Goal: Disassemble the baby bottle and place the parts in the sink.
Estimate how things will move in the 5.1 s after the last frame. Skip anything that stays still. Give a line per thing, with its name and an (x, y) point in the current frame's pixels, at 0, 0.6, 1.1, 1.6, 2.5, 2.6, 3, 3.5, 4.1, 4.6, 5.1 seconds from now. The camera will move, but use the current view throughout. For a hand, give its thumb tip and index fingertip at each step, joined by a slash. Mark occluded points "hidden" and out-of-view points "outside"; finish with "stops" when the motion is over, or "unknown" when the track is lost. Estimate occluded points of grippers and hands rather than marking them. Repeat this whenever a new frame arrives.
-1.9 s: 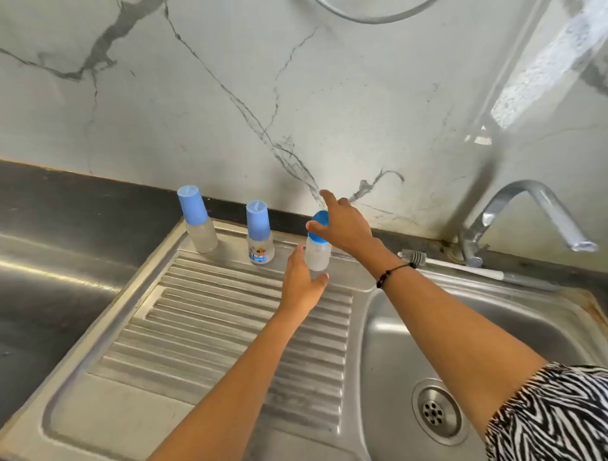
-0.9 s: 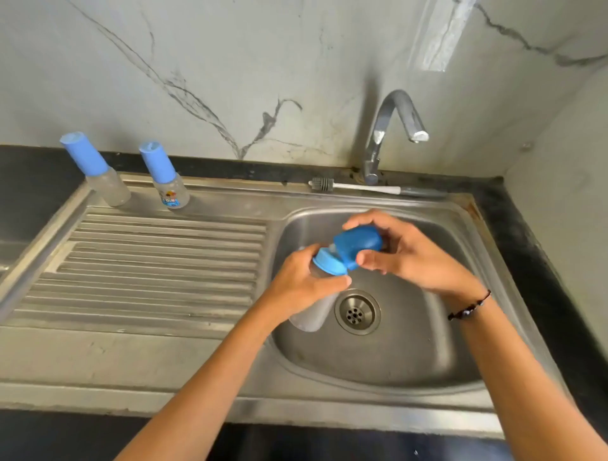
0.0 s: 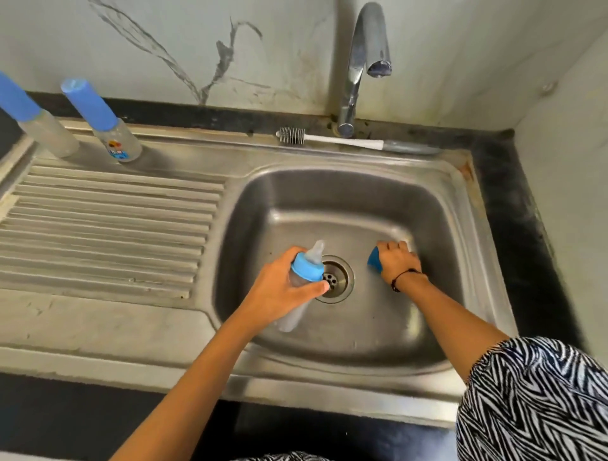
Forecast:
clear baby bottle body: (295, 304) (294, 280) (301, 276) (293, 282) (288, 278) (290, 275) (292, 276) (285, 312) (280, 314) stops
blue screw ring: (308, 268) (311, 256) (325, 266) (320, 284) (316, 274) (314, 263) (344, 259) (330, 271) (317, 259) (316, 249) (309, 248)
clear bottle nipple: (315, 252) (315, 241) (330, 268) (325, 270) (316, 272) (315, 272) (347, 262) (332, 269) (317, 270) (301, 273) (288, 279)
left hand: (328, 282)/(315, 259) (327, 271)/(305, 243) (314, 283)/(301, 250) (305, 302)/(304, 272) (303, 302)/(300, 271) (307, 298)/(304, 266) (297, 297)/(296, 267) (278, 314)/(283, 295) (327, 264)/(323, 261) (310, 256)/(310, 247) (311, 252)/(314, 247)
right hand: (389, 264)/(384, 245) (339, 255)/(335, 247) (316, 265)/(319, 260) (310, 302)/(310, 271) (303, 269)/(306, 272) (313, 281)/(304, 255) (338, 276)/(337, 247) (321, 284)/(321, 261) (306, 279)/(314, 250) (317, 260)/(316, 242) (308, 261)/(310, 243)

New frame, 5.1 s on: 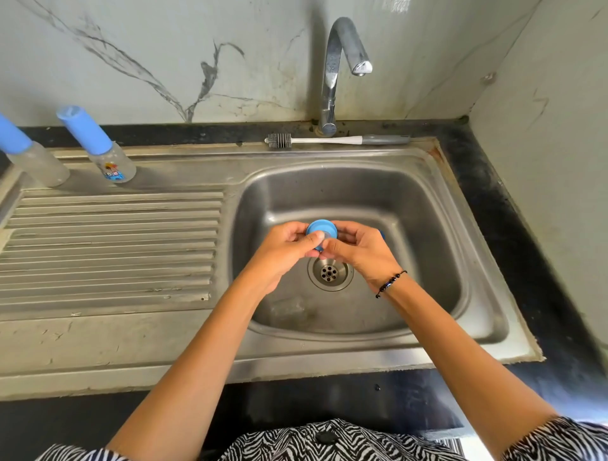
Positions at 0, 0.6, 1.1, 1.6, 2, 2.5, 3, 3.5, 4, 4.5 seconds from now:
clear baby bottle body: (288, 308) (288, 308) (288, 308) (288, 308) (288, 308) (288, 308) (288, 308) (296, 298) (313, 289) (315, 207)
blue screw ring: (321, 231) (323, 235) (329, 236) (312, 249) (322, 268) (337, 282) (342, 305) (331, 314) stops
clear bottle nipple: (321, 245) hidden hidden (340, 207) stops
left hand: (321, 236)/(322, 232) (319, 246)/(321, 238) (327, 248)/(326, 239) (297, 251)/(311, 237) (307, 264)/(314, 262) (336, 281)/(332, 283) (339, 296)/(337, 295) (307, 289)/(310, 282) (313, 300)/(305, 277) (327, 217)/(307, 201)
right hand: (321, 244)/(320, 229) (319, 241)/(324, 239) (329, 244)/(329, 240) (334, 240)/(326, 240) (330, 250)/(320, 268) (349, 280)/(342, 277) (360, 293)/(348, 291) (354, 260)/(345, 258) (356, 236)/(345, 237) (361, 146)/(357, 129)

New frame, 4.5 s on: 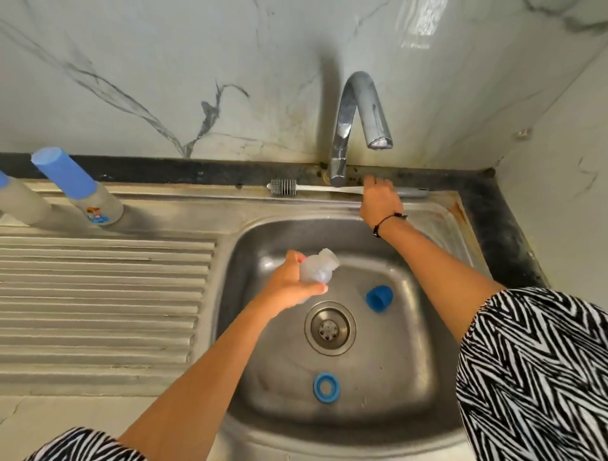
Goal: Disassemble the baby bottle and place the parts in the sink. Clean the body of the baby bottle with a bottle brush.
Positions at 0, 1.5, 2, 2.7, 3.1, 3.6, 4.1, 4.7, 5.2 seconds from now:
clear baby bottle body: (315, 270) (265, 295) (258, 265) (259, 271) (254, 261) (257, 255) (253, 272) (248, 274) (263, 279)
white and grey bottle brush: (347, 189) (382, 400) (358, 384) (347, 339) (320, 393) (326, 358) (335, 362) (343, 353) (351, 352)
left hand: (328, 285)/(307, 260) (266, 266)/(270, 276) (237, 246)/(253, 248) (270, 247)/(263, 268) (249, 241)/(272, 245) (253, 239)/(266, 242) (254, 244)/(267, 248) (259, 252)/(254, 261) (277, 257)/(268, 269)
right hand: (372, 199)/(369, 179) (387, 412)/(365, 397) (368, 395)/(346, 381) (360, 370)/(366, 344) (327, 400)/(306, 422) (338, 375)/(336, 389) (349, 385)/(344, 380) (358, 374)/(362, 348) (356, 368)/(359, 340)

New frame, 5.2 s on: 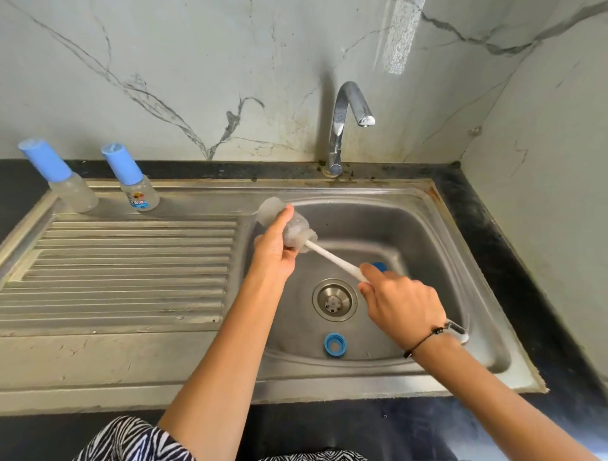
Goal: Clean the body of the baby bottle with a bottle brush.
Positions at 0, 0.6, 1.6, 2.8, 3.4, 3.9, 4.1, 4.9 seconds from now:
clear baby bottle body: (287, 224) (285, 215) (280, 208) (263, 194) (270, 205) (271, 214) (274, 209) (273, 205)
white and grey bottle brush: (355, 272) (351, 271) (343, 274) (324, 272) (338, 270) (346, 260) (344, 266) (341, 270)
left hand: (296, 209)/(290, 217) (287, 193)/(292, 205) (278, 195)/(292, 201) (262, 182)/(272, 181) (267, 198)/(274, 199) (275, 202)/(276, 203) (266, 189)/(276, 194) (263, 193)/(275, 194)
right hand: (360, 280)/(361, 266) (356, 280)/(357, 268) (350, 288)/(349, 279) (345, 295)/(330, 318) (349, 285)/(370, 301) (354, 270)/(369, 272) (350, 282)/(368, 288) (357, 285)/(374, 299)

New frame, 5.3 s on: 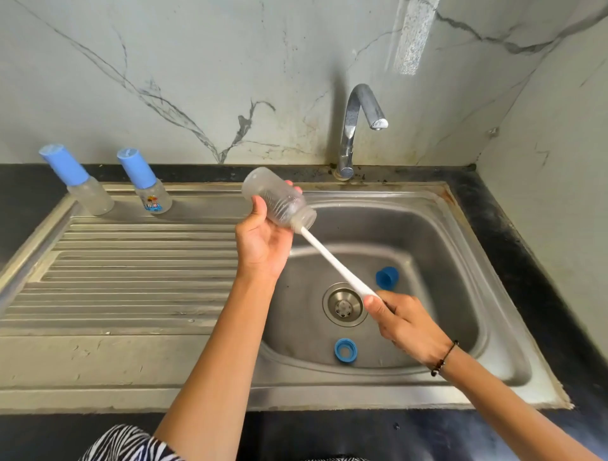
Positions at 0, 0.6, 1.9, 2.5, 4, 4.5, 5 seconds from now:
clear baby bottle body: (279, 199) (274, 210) (263, 212) (272, 207) (272, 221) (272, 233) (279, 230)
white and grey bottle brush: (348, 275) (342, 279) (348, 284) (349, 276) (368, 254) (369, 248) (379, 262)
left hand: (266, 188)/(289, 181) (260, 195)/(275, 191) (248, 182)/(265, 194) (245, 188)/(274, 192) (266, 197)/(259, 202) (266, 209)/(270, 225) (269, 203)/(271, 215)
right hand: (364, 294)/(385, 320) (356, 291)/(379, 319) (362, 305)/(384, 312) (364, 293)/(393, 318) (388, 268)/(403, 263) (396, 260)/(420, 265) (399, 272)/(419, 278)

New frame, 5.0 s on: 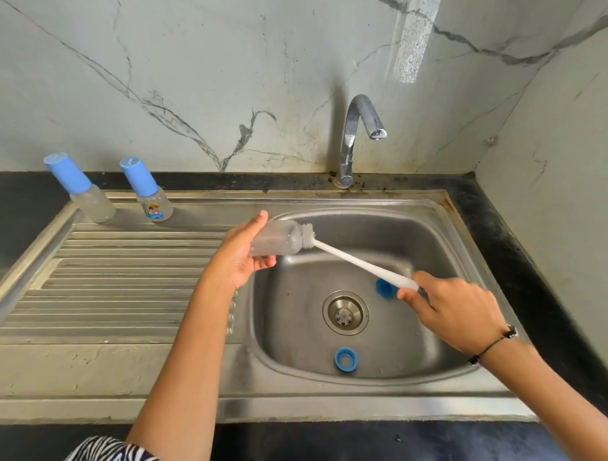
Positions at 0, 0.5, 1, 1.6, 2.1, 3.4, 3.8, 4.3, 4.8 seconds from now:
clear baby bottle body: (279, 238) (269, 239) (278, 240) (280, 246) (285, 256) (282, 241) (291, 242) (291, 247) (285, 244)
white and grey bottle brush: (378, 271) (420, 257) (381, 273) (381, 274) (381, 272) (387, 274) (381, 279) stops
left hand: (269, 211)/(271, 224) (258, 216)/(260, 228) (270, 230)/(278, 234) (277, 236)/(281, 242) (292, 251)/(299, 252) (296, 259)/(269, 239) (304, 255)/(280, 238) (305, 264)/(277, 240) (287, 261)/(272, 224)
right hand: (399, 281)/(419, 286) (440, 267)/(459, 272) (390, 297)/(404, 303) (393, 294)/(405, 289) (392, 292)/(406, 285) (399, 294)/(413, 283) (386, 296)/(399, 291) (384, 291)/(398, 289) (385, 294)/(399, 294)

